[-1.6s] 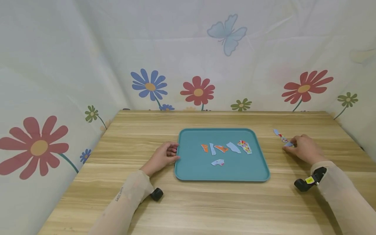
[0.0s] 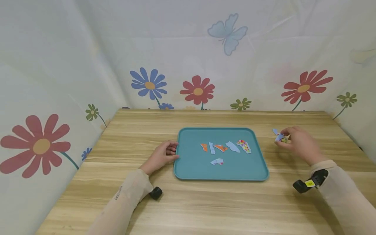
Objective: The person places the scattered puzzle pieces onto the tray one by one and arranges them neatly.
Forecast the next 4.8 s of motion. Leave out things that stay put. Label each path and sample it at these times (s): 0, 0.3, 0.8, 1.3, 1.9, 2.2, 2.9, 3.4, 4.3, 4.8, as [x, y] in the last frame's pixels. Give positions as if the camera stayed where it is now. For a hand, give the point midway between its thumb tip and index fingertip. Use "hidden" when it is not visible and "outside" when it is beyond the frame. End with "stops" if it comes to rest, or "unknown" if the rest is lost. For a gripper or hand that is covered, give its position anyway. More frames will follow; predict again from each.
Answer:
short blue puzzle piece with yellow and pink print: [281, 138] [274, 138] [261, 143] [246, 153] [232, 161] stops
right hand: [272, 139] [265, 138] [253, 144] [239, 153] [226, 160] [224, 162] [224, 160] [232, 148] [257, 133] [265, 133]

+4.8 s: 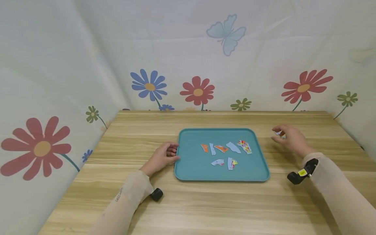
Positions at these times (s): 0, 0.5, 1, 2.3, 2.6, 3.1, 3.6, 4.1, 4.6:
long blue puzzle piece with red print: [280, 135] [280, 135] [279, 134] [279, 135] [279, 135] [278, 133] [270, 132] [258, 140] [250, 150]
right hand: [266, 134] [270, 135] [274, 136] [276, 136] [276, 136] [273, 134] [267, 134] [255, 141] [247, 150]

